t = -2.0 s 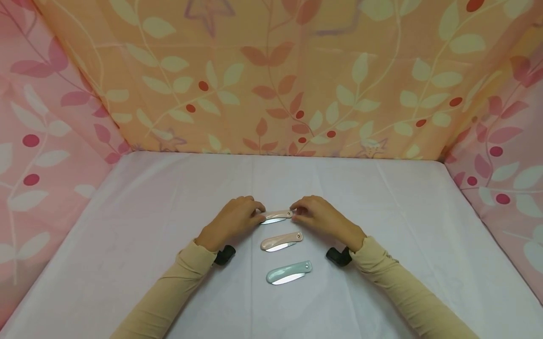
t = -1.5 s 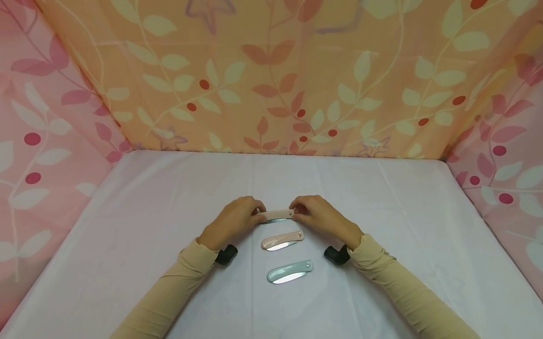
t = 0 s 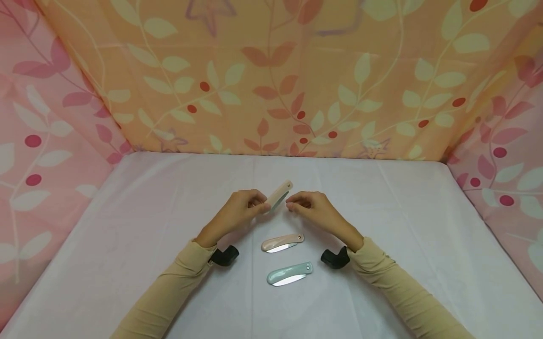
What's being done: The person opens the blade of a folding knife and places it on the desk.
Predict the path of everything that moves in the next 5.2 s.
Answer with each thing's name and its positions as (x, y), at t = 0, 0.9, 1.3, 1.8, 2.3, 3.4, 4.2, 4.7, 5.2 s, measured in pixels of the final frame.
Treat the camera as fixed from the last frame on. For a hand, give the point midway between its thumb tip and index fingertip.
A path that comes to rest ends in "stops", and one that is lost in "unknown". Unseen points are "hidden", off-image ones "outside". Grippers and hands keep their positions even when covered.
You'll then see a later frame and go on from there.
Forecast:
right hand: (286, 205) (279, 212) (283, 214) (289, 210) (285, 211) (285, 209) (297, 205) (305, 202) (310, 197)

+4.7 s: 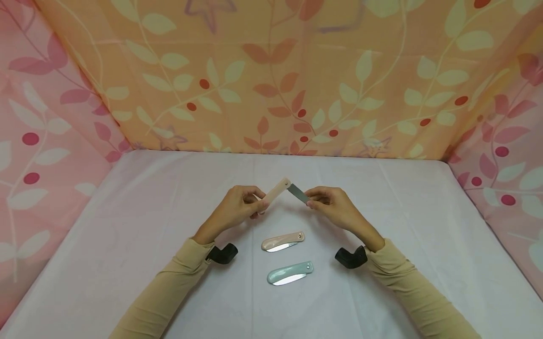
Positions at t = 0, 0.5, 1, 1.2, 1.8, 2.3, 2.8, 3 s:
pink folding knife: (279, 189) (280, 193) (283, 202) (284, 203) (285, 204) (283, 200) (275, 189) (271, 185)
right hand: (305, 201) (311, 196) (315, 193) (314, 193) (313, 189) (313, 183) (320, 185) (316, 191)

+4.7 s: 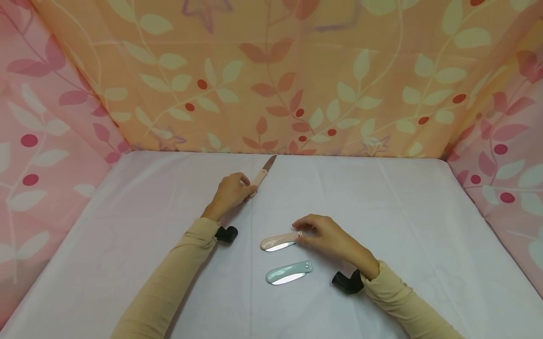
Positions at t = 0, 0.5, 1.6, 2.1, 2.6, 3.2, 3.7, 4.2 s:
pink folding knife: (282, 241) (282, 241) (283, 242) (286, 241) (287, 236) (290, 223) (294, 212) (298, 216)
left hand: (251, 187) (255, 193) (269, 239) (270, 243) (272, 245) (278, 234) (282, 227) (288, 231)
right hand: (294, 235) (297, 240) (300, 242) (299, 242) (299, 236) (305, 216) (298, 224) (294, 232)

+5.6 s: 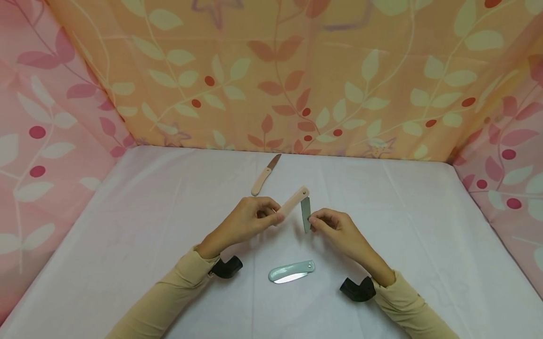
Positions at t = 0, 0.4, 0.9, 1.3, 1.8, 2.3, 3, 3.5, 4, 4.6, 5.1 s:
pink folding knife: (294, 202) (295, 201) (294, 199) (292, 198) (293, 201) (294, 214) (298, 222) (297, 217) (291, 201) (287, 184) (287, 181)
left hand: (282, 220) (284, 217) (283, 217) (280, 216) (278, 217) (278, 229) (279, 237) (276, 227) (274, 214) (275, 196) (278, 190)
right hand: (308, 224) (304, 227) (306, 225) (315, 219) (326, 211) (330, 208) (330, 207) (332, 205) (332, 201) (317, 227) (306, 248)

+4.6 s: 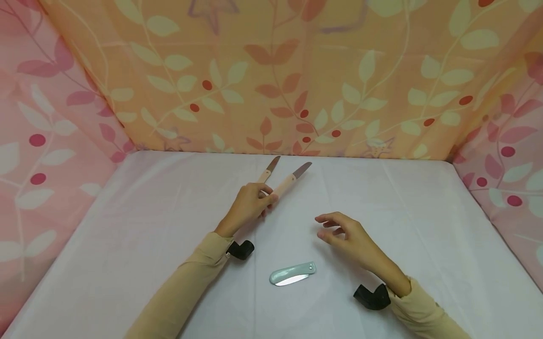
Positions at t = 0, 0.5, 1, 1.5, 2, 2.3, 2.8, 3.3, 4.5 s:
mint green folding knife: (293, 274) (293, 274) (293, 274) (292, 274) (293, 273) (293, 273) (294, 269) (296, 262) (299, 248)
left hand: (275, 198) (277, 192) (279, 192) (278, 194) (277, 198) (279, 207) (282, 228) (284, 251) (284, 260)
right hand: (317, 228) (306, 249) (303, 265) (304, 273) (306, 272) (307, 272) (307, 268) (309, 261) (310, 246)

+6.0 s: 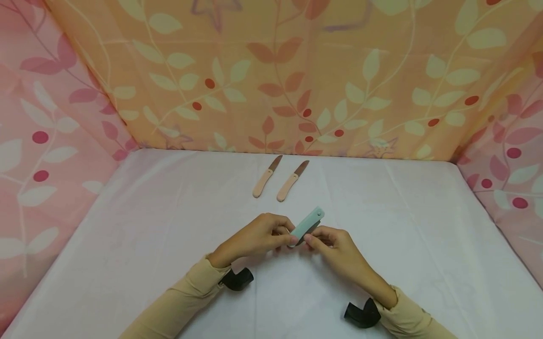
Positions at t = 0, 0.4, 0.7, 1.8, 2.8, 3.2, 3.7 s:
mint green folding knife: (306, 225) (305, 224) (306, 225) (301, 220) (302, 212) (301, 212) (298, 216)
left hand: (296, 242) (295, 240) (294, 241) (287, 235) (292, 227) (288, 227) (285, 229)
right hand: (304, 242) (304, 242) (306, 245) (318, 245) (315, 240) (319, 238) (331, 228)

